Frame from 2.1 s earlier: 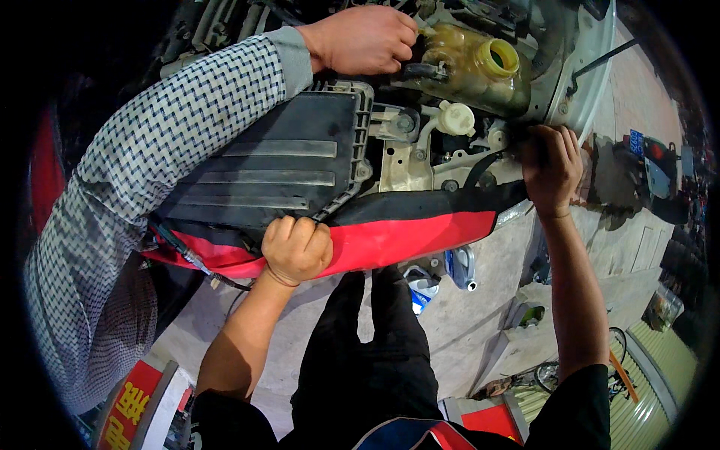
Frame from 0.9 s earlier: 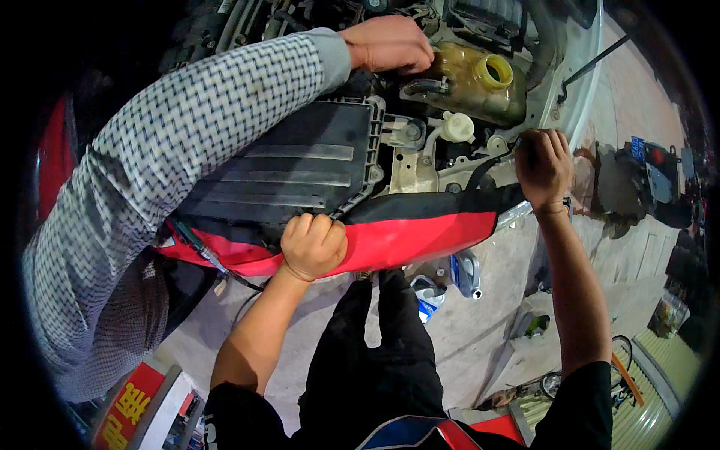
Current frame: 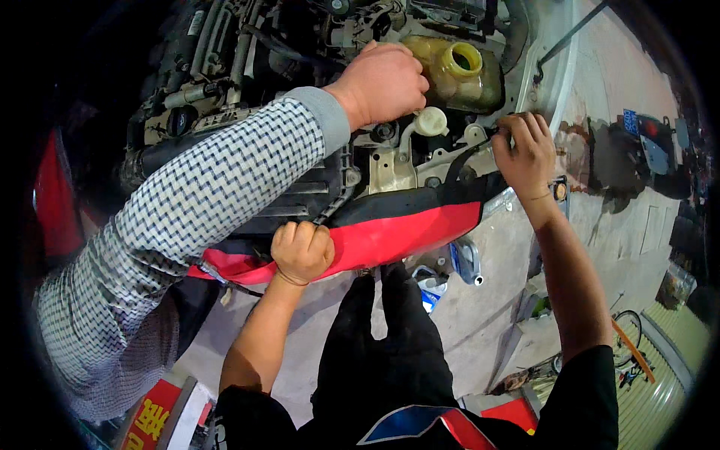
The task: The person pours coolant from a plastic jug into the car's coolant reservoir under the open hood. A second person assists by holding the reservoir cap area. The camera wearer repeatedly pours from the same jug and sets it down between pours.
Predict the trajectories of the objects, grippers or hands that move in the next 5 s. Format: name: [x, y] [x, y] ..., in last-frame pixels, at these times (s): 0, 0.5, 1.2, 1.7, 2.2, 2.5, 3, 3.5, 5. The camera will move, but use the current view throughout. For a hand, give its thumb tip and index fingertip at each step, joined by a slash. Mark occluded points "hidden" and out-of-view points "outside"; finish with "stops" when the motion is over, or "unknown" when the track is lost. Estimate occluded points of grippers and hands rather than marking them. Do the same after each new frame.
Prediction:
grey plastic coolant jug with blue label: [466, 261] [466, 261] [466, 261] [466, 261] [466, 261] [466, 261] [466, 261] [466, 261] [486, 276]
left hand: [323, 234]/[322, 233] [336, 241]/[331, 244] [336, 239]/[330, 244] [338, 235]/[332, 242] [336, 239]/[330, 243] [320, 228]/[323, 225] [376, 222]/[377, 226] [477, 275]/[482, 269] [509, 420]/[506, 400]
right hand: [505, 133]/[506, 125] [503, 143]/[504, 134] [506, 144]/[505, 133] [503, 142]/[505, 132] [491, 140]/[495, 131] [493, 126]/[496, 118] [524, 214]/[529, 207] [403, 402]/[400, 404] [512, 276]/[498, 262]

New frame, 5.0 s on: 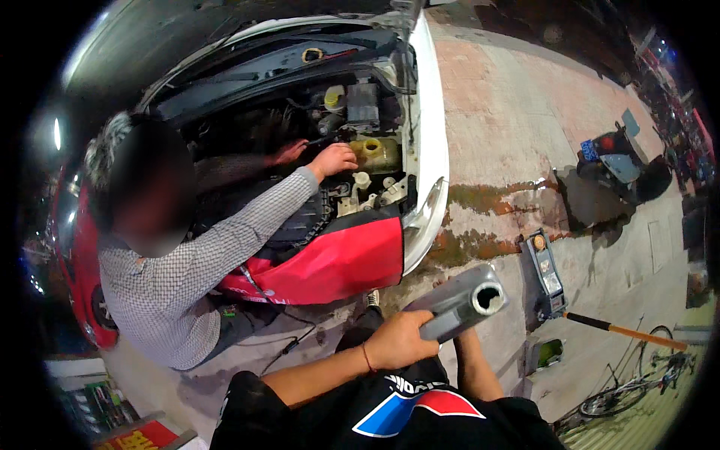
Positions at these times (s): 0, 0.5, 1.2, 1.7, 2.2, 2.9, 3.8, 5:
grey plastic coolant jug with blue label: [456, 306] [456, 270] [434, 229] [444, 216] [448, 214] [455, 216] stops
left hand: [436, 344]/[432, 330] [392, 294]/[391, 285] [385, 201]/[374, 208] [387, 176]/[379, 190] stops
right hand: [468, 291]/[454, 283] [470, 264]/[455, 254] [466, 219]/[444, 213] [469, 198]/[448, 195] [473, 196]/[453, 195] [476, 196]/[459, 194] stops

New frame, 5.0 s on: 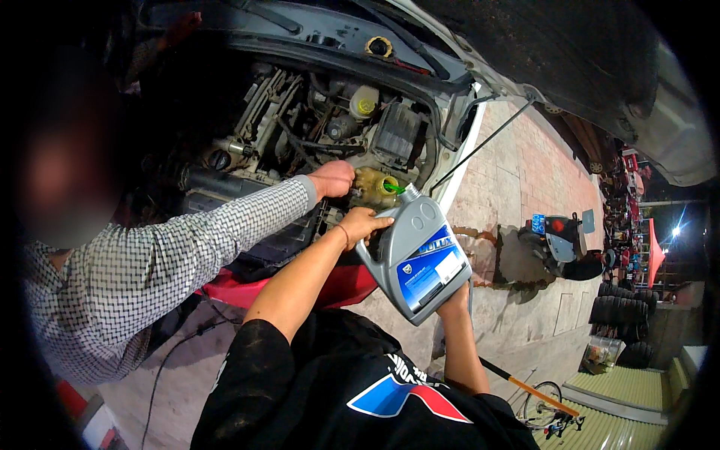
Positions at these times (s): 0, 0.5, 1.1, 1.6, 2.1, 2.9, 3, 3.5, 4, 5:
grey plastic coolant jug with blue label: [415, 256] [410, 255] [422, 284] [417, 286] [419, 286] [416, 286] [416, 287] [408, 285] [375, 283] [386, 296]
left hand: [394, 221]/[382, 229] [403, 223]/[385, 226] [420, 302]/[405, 288] [418, 294]/[403, 284] [419, 289]/[405, 279] [413, 306]/[403, 290] [413, 308]/[404, 292] [399, 320]/[386, 294] [371, 323]/[361, 301] [385, 325]/[370, 308]
right hand: [461, 266]/[446, 256] [444, 265]/[424, 255] [432, 280]/[411, 268] [433, 286]/[411, 275] [435, 288]/[414, 277] [425, 282]/[404, 272] [424, 280]/[403, 271] [448, 297]/[444, 290] [394, 317]/[387, 311] [372, 350]/[371, 339]

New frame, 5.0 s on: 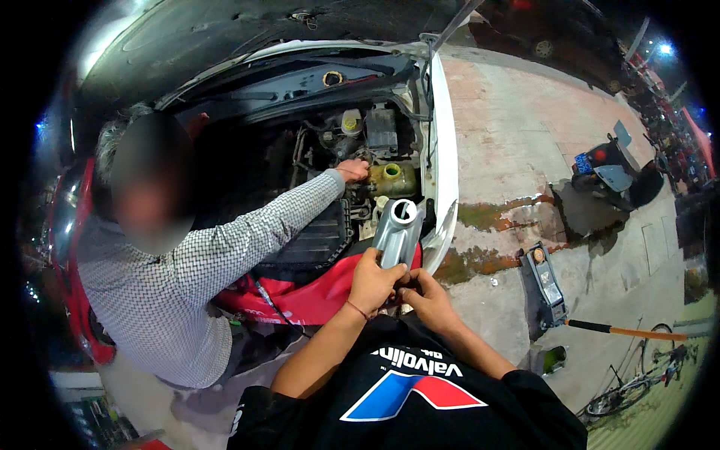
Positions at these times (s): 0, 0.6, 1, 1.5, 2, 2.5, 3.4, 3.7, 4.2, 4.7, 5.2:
grey plastic coolant jug with blue label: [397, 238] [404, 241] [408, 246] [413, 248] [422, 242] [423, 238] [423, 235] stops
left hand: [404, 265]/[393, 258] [410, 263]/[397, 264] [427, 266]/[419, 267] [348, 286]/[347, 287] [340, 286]/[337, 287] [347, 283]/[345, 287] [352, 263]/[349, 266] [360, 190]/[358, 190] [353, 246]/[350, 249] [349, 281]/[346, 287] [357, 213]/[354, 214]
right hand: [400, 291]/[399, 282] [394, 309]/[402, 274] [398, 304]/[416, 271] [428, 278]/[433, 260] [438, 274]/[441, 253] [439, 270]/[443, 250] [441, 263]/[446, 246] [442, 262]/[446, 243] stops

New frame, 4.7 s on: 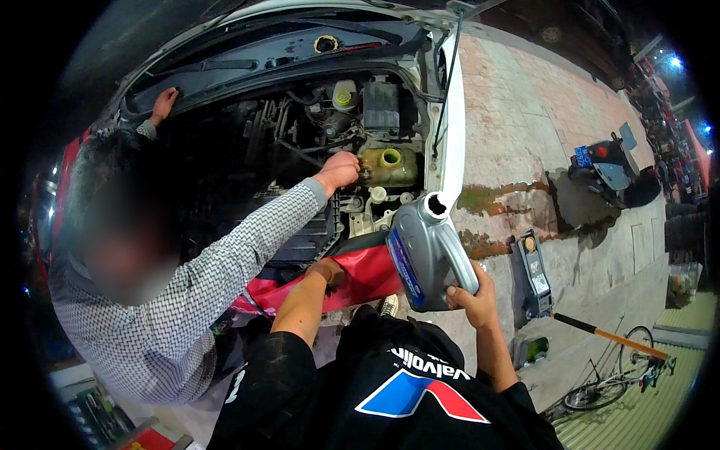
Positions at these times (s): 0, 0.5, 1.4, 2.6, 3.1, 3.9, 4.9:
grey plastic coolant jug with blue label: [430, 254] [425, 255] [422, 253] [418, 247] [422, 257] [437, 225] [440, 219]
left hand: [338, 279]/[335, 286] [348, 203]/[344, 204] [341, 276]/[338, 282] [426, 267]/[426, 266] [442, 295]/[435, 289] [410, 202]/[407, 212] [405, 192]/[402, 204]
right hand: [450, 290]/[453, 268] [448, 288]/[450, 265] [440, 277]/[445, 253] [440, 277]/[432, 272] [438, 258]/[413, 256] [492, 239]/[469, 227] [502, 228]/[482, 218]

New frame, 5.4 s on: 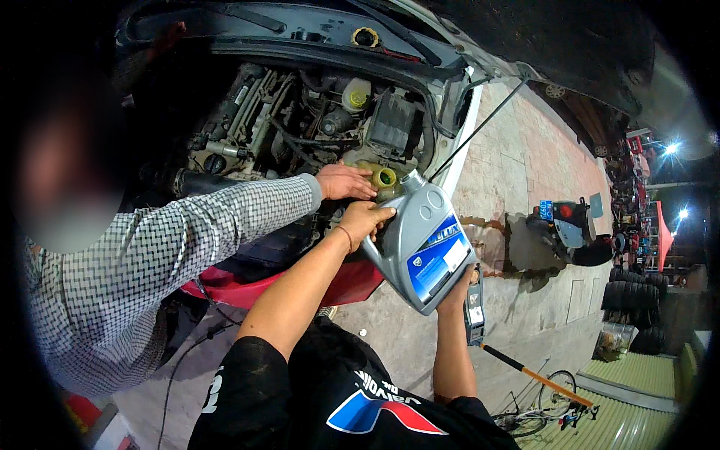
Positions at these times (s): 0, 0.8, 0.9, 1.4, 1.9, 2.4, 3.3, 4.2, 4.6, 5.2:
grey plastic coolant jug with blue label: [420, 244] [421, 244] [421, 243] [421, 245] [422, 247] [423, 246] [415, 304] [391, 340] [391, 338] [381, 333]
left hand: [394, 211]/[388, 222] [391, 208]/[384, 218] [390, 209]/[383, 219] [391, 210]/[384, 220] [392, 212]/[386, 222] [395, 210]/[387, 220] [432, 346]/[419, 330] [330, 278]/[334, 270] [309, 266]/[319, 259] [305, 272]/[312, 262]
right hand: [473, 265]/[456, 251] [475, 265]/[458, 251] [476, 264]/[458, 251] [477, 265]/[462, 253] [479, 268]/[462, 256] [478, 267]/[461, 254] [451, 314]/[437, 327] [391, 345]/[388, 345] [388, 341]/[386, 341] [386, 332]/[379, 330]

